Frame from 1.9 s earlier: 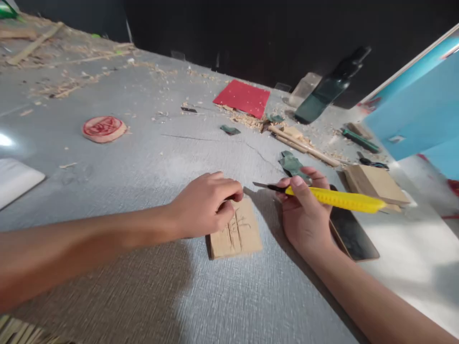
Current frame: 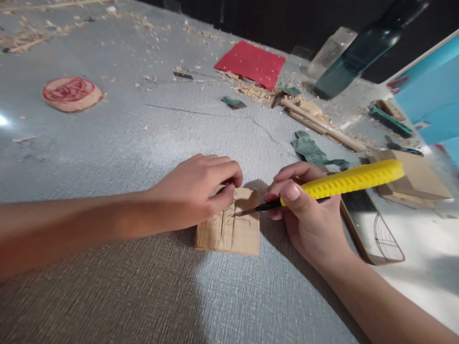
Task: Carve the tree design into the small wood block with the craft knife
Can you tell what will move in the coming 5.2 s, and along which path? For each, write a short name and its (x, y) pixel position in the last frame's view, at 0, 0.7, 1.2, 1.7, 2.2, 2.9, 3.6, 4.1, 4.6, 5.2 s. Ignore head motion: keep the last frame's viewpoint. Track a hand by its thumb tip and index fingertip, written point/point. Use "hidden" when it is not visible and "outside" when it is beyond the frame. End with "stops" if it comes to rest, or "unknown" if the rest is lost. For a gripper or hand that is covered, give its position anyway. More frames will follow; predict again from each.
yellow craft knife: (328, 186) (333, 184) (352, 189) (356, 185) (360, 185) (344, 182) (342, 184) (345, 183) (342, 181) (335, 181)
small wood block with tree design: (229, 223) (228, 223) (234, 221) (244, 221) (260, 217) (243, 222) (241, 222) (241, 222) (242, 220) (242, 218)
left hand: (233, 186)/(235, 190) (233, 186)/(234, 191) (230, 186)/(234, 189) (233, 189)/(235, 189) (228, 258)/(239, 262) (217, 207)/(238, 217) (220, 206)/(230, 219) (222, 207)/(230, 220) (219, 203)/(235, 214) (218, 201)/(238, 214)
right hand: (288, 180)/(281, 180) (287, 174)/(285, 182) (295, 170)/(302, 182) (302, 173)/(312, 176) (304, 170)/(312, 175) (299, 168)/(306, 178) (299, 171)/(305, 180) (295, 170)/(301, 176) (300, 165)/(304, 159) (291, 169)/(298, 181)

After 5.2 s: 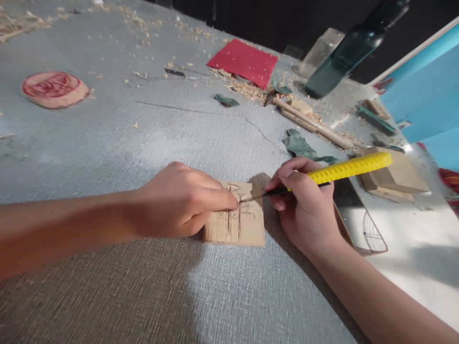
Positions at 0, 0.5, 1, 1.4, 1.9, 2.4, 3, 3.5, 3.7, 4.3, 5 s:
yellow craft knife: (323, 176) (310, 167) (303, 165) (300, 164) (305, 165) (308, 165) (310, 166) (309, 165) (309, 166) (310, 165) (304, 163)
right hand: (281, 165)/(289, 177) (281, 155)/(303, 147) (276, 156)/(287, 145) (276, 156)/(284, 143) (279, 156)/(290, 159) (284, 155)/(292, 162) (286, 154)/(293, 165) (281, 158)/(292, 164) (282, 158)/(292, 165) (283, 157)/(295, 154) (280, 157)/(282, 146)

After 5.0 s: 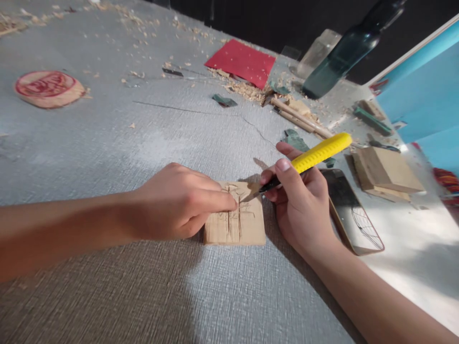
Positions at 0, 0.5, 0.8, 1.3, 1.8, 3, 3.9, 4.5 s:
right hand: (278, 158)/(280, 146) (279, 156)/(281, 145) (280, 156)/(283, 150) (285, 155)/(286, 155) stops

